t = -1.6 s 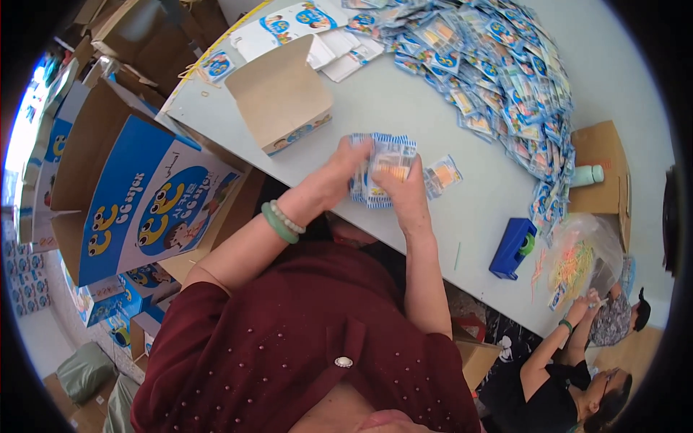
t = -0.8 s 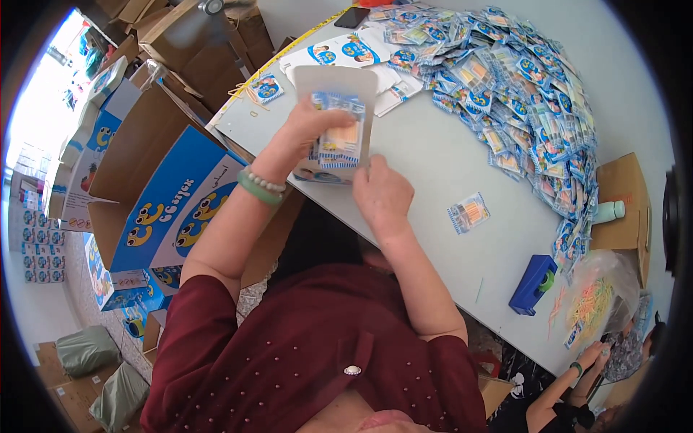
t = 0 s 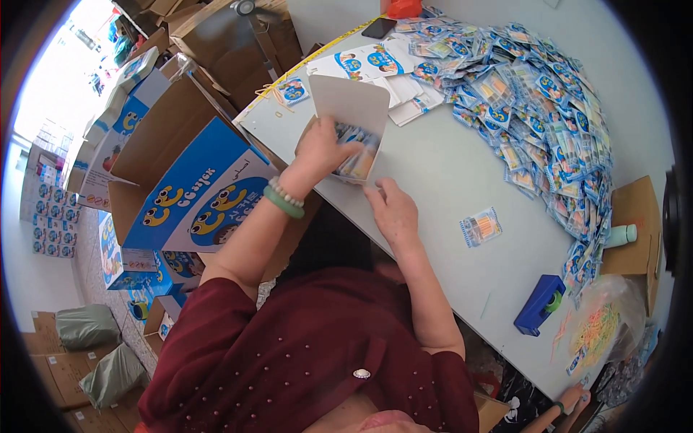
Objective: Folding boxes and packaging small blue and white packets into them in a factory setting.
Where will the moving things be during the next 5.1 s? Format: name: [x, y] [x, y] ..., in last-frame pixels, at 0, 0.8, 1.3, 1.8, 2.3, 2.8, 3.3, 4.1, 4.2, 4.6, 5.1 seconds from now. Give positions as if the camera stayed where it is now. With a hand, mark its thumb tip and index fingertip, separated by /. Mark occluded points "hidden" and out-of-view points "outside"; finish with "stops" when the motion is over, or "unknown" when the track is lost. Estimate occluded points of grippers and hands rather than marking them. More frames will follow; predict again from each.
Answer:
small white and blue lidded box: [344, 149] [336, 147] [331, 144] stops
stack of blue and white packets: [353, 153] [339, 150] [332, 149] stops
stack of blue and white packets: hidden hidden hidden hidden hidden [440, 220] [428, 222] [406, 195] [409, 197] [400, 184] [403, 184]
left hand: [356, 148]/[332, 121] [349, 169]/[356, 161] [369, 185]/[377, 169] [403, 207]/[405, 203] [416, 189]/[410, 178] [430, 204]/[418, 196] [422, 204]/[415, 203] [407, 180]/[414, 178] [408, 180]/[416, 179] [407, 171]/[413, 168] [403, 170]/[411, 168]
right hand: [371, 192]/[379, 189] [393, 217]/[395, 209] [471, 212]/[492, 197] [519, 172]/[524, 155] [469, 230]/[466, 208] [470, 204]/[482, 186] [448, 231]/[453, 231] [486, 180]/[496, 181] [473, 171]/[489, 171] [480, 177]/[488, 170] [470, 178]/[484, 184]

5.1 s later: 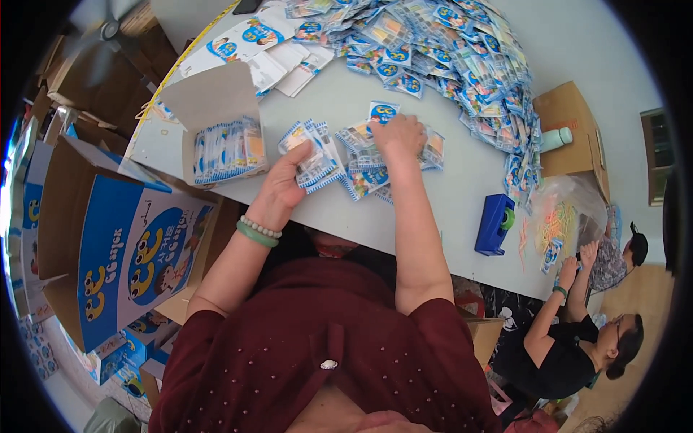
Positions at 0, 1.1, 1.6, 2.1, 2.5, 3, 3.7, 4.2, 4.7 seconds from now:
stack of blue and white packets: [312, 156] [303, 169] [307, 168] [309, 167] [300, 172] [302, 175] [306, 174] [307, 175] [320, 172]
blue and white logo packet: hidden [406, 128] [417, 122] [376, 131] [298, 173] [298, 176] [307, 177] [311, 177] hidden
blue-edged packet with orange sticks: hidden hidden hidden hidden [416, 147] [402, 106] [416, 128] [427, 129] [340, 167]
left hand: [307, 142]/[315, 136] [313, 151]/[321, 149] [312, 152]/[318, 149] [303, 146]/[319, 146] [298, 158]/[308, 153] [293, 158]/[307, 153] [301, 159]/[313, 157] [303, 160]/[313, 158] [317, 155]/[325, 150]
right hand: [380, 125]/[396, 126] [316, 169]/[327, 150] [408, 121]/[416, 123] [380, 139]/[390, 137] [345, 131]/[341, 118] [400, 108]/[410, 104] [406, 135]/[427, 123] [425, 133]/[435, 124] [320, 171]/[339, 161]

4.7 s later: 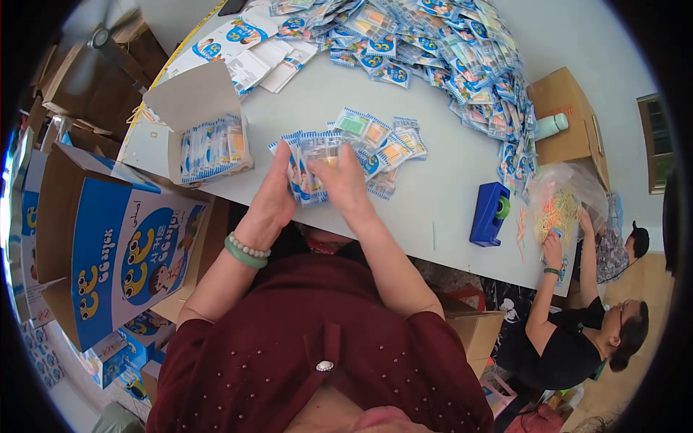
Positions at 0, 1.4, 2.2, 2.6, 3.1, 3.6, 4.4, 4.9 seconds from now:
stack of blue and white packets: [306, 167] [293, 176] stops
blue-edged packet with green sticks: [352, 123] [412, 128] [427, 134] [411, 125] [407, 123] [412, 119] [352, 128] [372, 135]
blue-edged packet with orange sticks: [323, 160] [288, 179] [287, 180] [289, 181] stops
left hand: [301, 150]/[310, 144] [286, 162]/[298, 156] [288, 167]/[299, 157] stops
right hand: [306, 166]/[326, 156] [408, 130]/[422, 117] [425, 126]/[430, 131] [408, 126]/[426, 120] [407, 121]/[420, 118] [407, 116]/[425, 115] [356, 130]/[363, 123] [372, 138]/[384, 121]

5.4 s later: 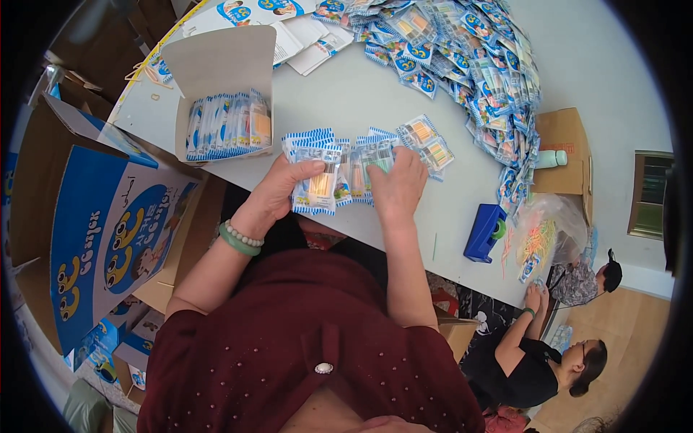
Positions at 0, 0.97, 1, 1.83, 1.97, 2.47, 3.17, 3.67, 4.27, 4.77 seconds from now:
stack of blue and white packets: [316, 171] [330, 190] [334, 191] [345, 178] [339, 180] [351, 168] [340, 169] [201, 99] [229, 106] [236, 106]
blue-edged packet with green sticks: [378, 160] [381, 194] [382, 197] [354, 181] [347, 189] hidden hidden [204, 104] [235, 111] [247, 113]
blue-edged packet with orange sticks: [317, 180] [329, 201] [333, 202] hidden hidden hidden hidden hidden hidden hidden
left hand: [323, 164]/[329, 148] [333, 182]/[345, 164] [339, 186]/[351, 168] [341, 157]/[341, 147] [333, 153]/[339, 146] [353, 207]/[341, 146] [346, 203]/[341, 156] [208, 96]/[204, 82] [236, 99]/[188, 86] [227, 116]/[211, 113]
right hand: [373, 170]/[397, 150] [377, 203]/[391, 183] [374, 205]/[389, 185] [343, 197]/[346, 167] [335, 201]/[345, 170] [333, 198]/[361, 151] [322, 202]/[349, 148] [309, 139]/[319, 103] [324, 152]/[324, 136] [250, 140]/[248, 114]

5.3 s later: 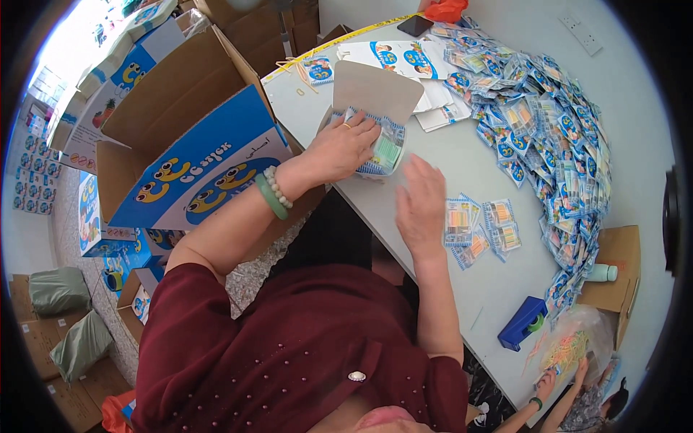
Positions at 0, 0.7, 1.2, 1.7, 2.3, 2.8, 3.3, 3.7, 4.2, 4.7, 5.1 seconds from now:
small white and blue lidded box: [366, 135] [363, 132] [367, 134] [361, 135] [368, 136] [415, 172] [428, 197] stops
stack of blue and white packets: [376, 142] [359, 131] [367, 140] [357, 140] [366, 141] [413, 176] [428, 199] [424, 198] [422, 198] stops
left hand: [369, 149]/[371, 136] [384, 163]/[386, 153] [349, 138]/[354, 128] [332, 126]/[328, 124] [334, 129]/[329, 128] [387, 168]/[386, 147] [429, 225]/[441, 211] [421, 212]/[425, 205] [405, 171]/[401, 153] [398, 179]/[388, 167] [398, 190]/[390, 188]
right hand: [404, 189]/[407, 169] [450, 225]/[456, 209] [419, 181]/[422, 167] [380, 161]/[385, 139] [398, 159]/[406, 145] [446, 198]/[449, 185] [453, 204]/[461, 183] [440, 199]/[451, 178] [441, 199]/[451, 182] [441, 200]/[448, 178] [431, 190]/[440, 178]

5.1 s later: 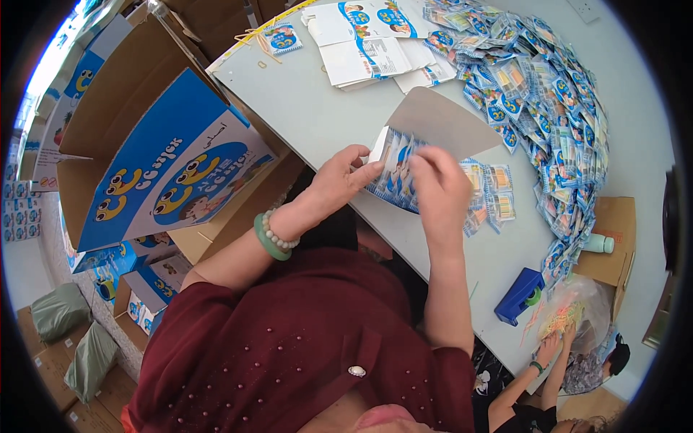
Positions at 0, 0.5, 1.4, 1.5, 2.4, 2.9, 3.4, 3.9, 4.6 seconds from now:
stack of blue and white packets: [402, 170] [402, 183] [399, 185] [400, 185] [415, 174] [407, 173] hidden hidden hidden
left hand: [379, 164]/[370, 160] [390, 170]/[374, 163] [393, 168]/[379, 160] [393, 170]/[379, 158] [383, 149]/[379, 116] [382, 152]/[411, 134] [365, 208]/[405, 166] [376, 194]/[406, 169] [386, 207]/[405, 167]
right hand: [416, 163]/[426, 149] [387, 144]/[385, 137] [394, 144]/[392, 138] [393, 144]/[392, 138] [448, 173]/[453, 157] [437, 165]/[452, 137] [431, 173]/[429, 159] [422, 214]/[421, 175] [408, 219]/[420, 185]

